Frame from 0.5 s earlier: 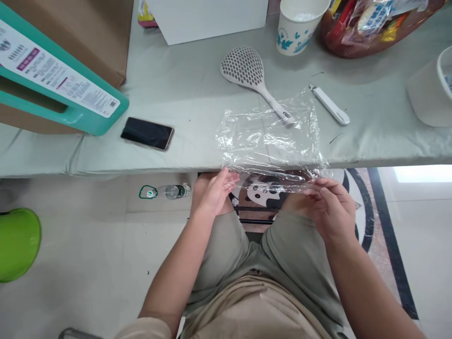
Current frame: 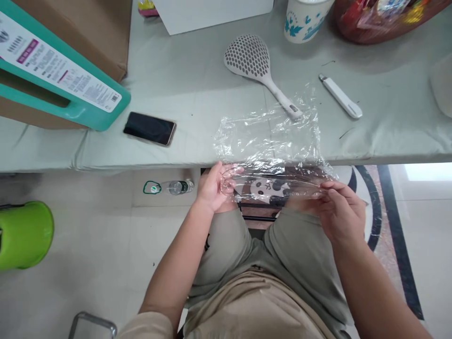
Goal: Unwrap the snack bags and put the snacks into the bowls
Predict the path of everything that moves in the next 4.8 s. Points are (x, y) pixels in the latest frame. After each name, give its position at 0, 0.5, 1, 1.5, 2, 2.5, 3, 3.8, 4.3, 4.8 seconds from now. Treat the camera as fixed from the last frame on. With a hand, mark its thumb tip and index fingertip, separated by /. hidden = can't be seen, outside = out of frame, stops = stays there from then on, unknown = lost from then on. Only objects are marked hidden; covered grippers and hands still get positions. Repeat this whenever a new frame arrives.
clear plastic wrap sheet: (272, 151) (275, 150) (284, 154) (273, 164) (257, 167) (248, 171) (288, 193) (262, 193) (283, 190) (283, 194)
left hand: (225, 158)/(234, 167) (226, 157)/(232, 168) (235, 158)/(241, 165) (218, 162)/(238, 170) (213, 175)/(223, 172) (193, 186)/(216, 184) (234, 184)/(252, 199) (220, 182)/(215, 169) (227, 193)/(233, 184) (221, 172)/(215, 175)
right hand: (326, 187)/(324, 185) (338, 188)/(340, 184) (250, 224)/(253, 191) (265, 232)/(254, 231) (288, 210)/(297, 184) (282, 190)/(284, 196) (323, 219)/(326, 228) (316, 226)/(317, 215) (328, 216)/(329, 196) (346, 207)/(349, 203)

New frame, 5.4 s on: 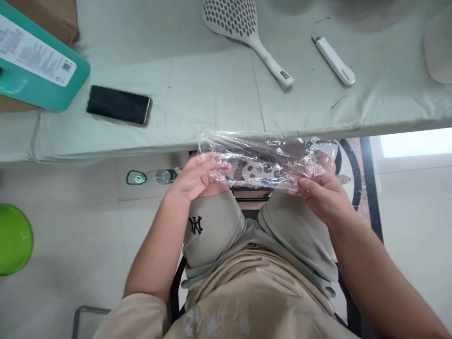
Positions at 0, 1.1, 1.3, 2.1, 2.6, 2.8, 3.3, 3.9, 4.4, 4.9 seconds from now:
clear plastic wrap sheet: (265, 162) (258, 175) (260, 177) (256, 176) (255, 172) (254, 172) (250, 186) (281, 167) (310, 222) (284, 199)
left hand: (218, 156)/(218, 156) (214, 175)/(215, 168) (208, 170)/(208, 166) (217, 171)/(208, 165) (211, 166)/(201, 143) (210, 163)/(203, 152) (211, 148)/(205, 149) (250, 182)/(283, 166) (280, 192)/(279, 192) (266, 222)/(258, 229)
right hand: (300, 178)/(304, 180) (299, 178)/(292, 169) (308, 177)/(307, 177) (294, 183)/(308, 184) (302, 177)/(301, 177) (296, 176)/(294, 179) (289, 202)/(273, 209) (280, 246)/(257, 231) (314, 266)/(295, 260) (299, 192)/(278, 169)

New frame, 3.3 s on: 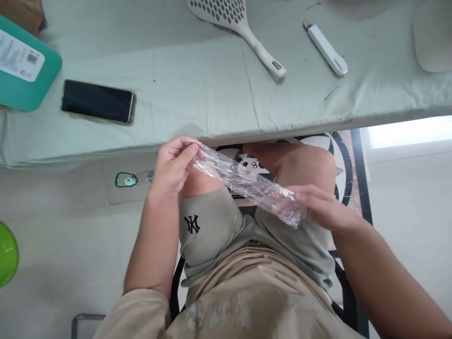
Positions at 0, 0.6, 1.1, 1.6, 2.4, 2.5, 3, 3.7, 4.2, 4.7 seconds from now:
clear plastic wrap sheet: (246, 184) (277, 164) (307, 217) (281, 195) (278, 202) (280, 212) (270, 221) (271, 203) (274, 213) (267, 207)
left hand: (203, 146)/(197, 148) (245, 180)/(278, 162) (276, 189)/(275, 188) (263, 220)/(256, 227) (282, 189)/(286, 208) (287, 196)/(282, 218) (272, 195)/(271, 213) (262, 225)/(261, 229) (279, 207)/(281, 208) (272, 217)/(267, 209)
right hand: (285, 198)/(270, 206) (279, 243)/(255, 229) (314, 264)/(295, 259) (295, 188)/(273, 165) (271, 224)/(257, 228) (268, 229)/(252, 230) (274, 239)/(242, 226) (280, 203)/(261, 193) (272, 229)/(276, 235) (264, 219)/(272, 226)

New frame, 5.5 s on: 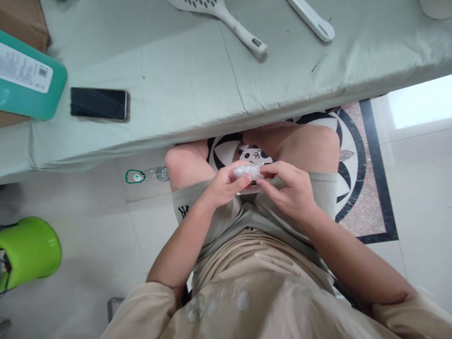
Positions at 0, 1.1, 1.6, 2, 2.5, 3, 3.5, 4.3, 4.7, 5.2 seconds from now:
clear plastic wrap sheet: (249, 172) (246, 168) (240, 163) (255, 121) (225, 26) outside hidden hidden hidden hidden
plastic-wrapped bundle of red, brown and green snack sticks: hidden hidden outside outside outside outside outside outside outside (89, 11)
left hand: (256, 176)/(255, 171) (259, 171)/(258, 167) (253, 161)/(250, 166) (269, 125)/(259, 137) outside/(224, 51) outside/(189, 22) outside/(129, 1) (84, 48)/(84, 39) (83, 45)/(82, 35) (64, 46)/(60, 42)
right hand: (259, 177)/(259, 176) (256, 182)/(248, 174) (260, 170)/(257, 163) (260, 119)/(259, 125) (218, 20)/(232, 38) outside outside (74, 30)/(50, 2) (80, 32)/(65, 15) (128, 65)/(114, 57)

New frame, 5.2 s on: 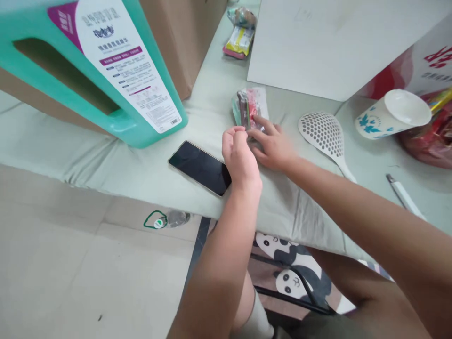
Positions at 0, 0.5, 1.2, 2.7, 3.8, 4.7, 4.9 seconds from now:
white utility knife: (405, 199) (405, 199) (405, 199) (409, 212) (422, 224) (405, 233) (402, 234)
plastic-wrapped bundle of red, brown and green snack sticks: (251, 108) (299, 169) (347, 164) (359, 176) (370, 185) (353, 171) (343, 167)
right hand: (253, 148)/(244, 136) (293, 207)/(282, 195) (370, 212)/(396, 189) (407, 209)/(385, 208) (415, 218)/(381, 217) (389, 227)/(362, 228) (383, 229)/(358, 229)

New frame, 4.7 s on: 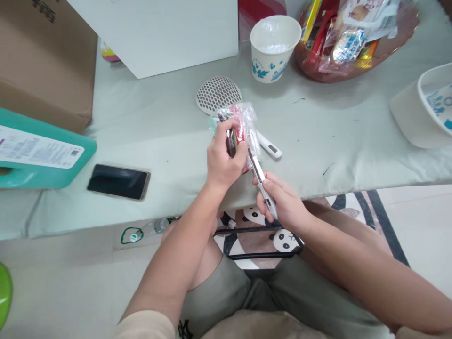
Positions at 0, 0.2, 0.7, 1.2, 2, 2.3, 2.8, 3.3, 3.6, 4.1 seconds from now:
white utility knife: (261, 181) (257, 183) (250, 181) (308, 132) (330, 139) stops
plastic-wrapped bundle of red, brown and green snack sticks: (238, 135) (231, 134) (218, 127) (241, 139) (246, 139) (243, 148) (256, 171) (258, 164) (260, 169) (257, 155)
left hand: (243, 140)/(239, 127) (235, 133)/(229, 123) (210, 123)/(198, 117) (243, 143)/(234, 126) (247, 141)/(241, 128) unknown
right hand: (257, 179)/(254, 185) (253, 182)/(252, 188) (250, 189)/(248, 193) (314, 141)/(310, 133) (263, 174)/(257, 178) (264, 181)/(261, 182) (297, 145)/(295, 149) (285, 154)/(294, 154) (295, 145)/(302, 155) (297, 145)/(303, 136)

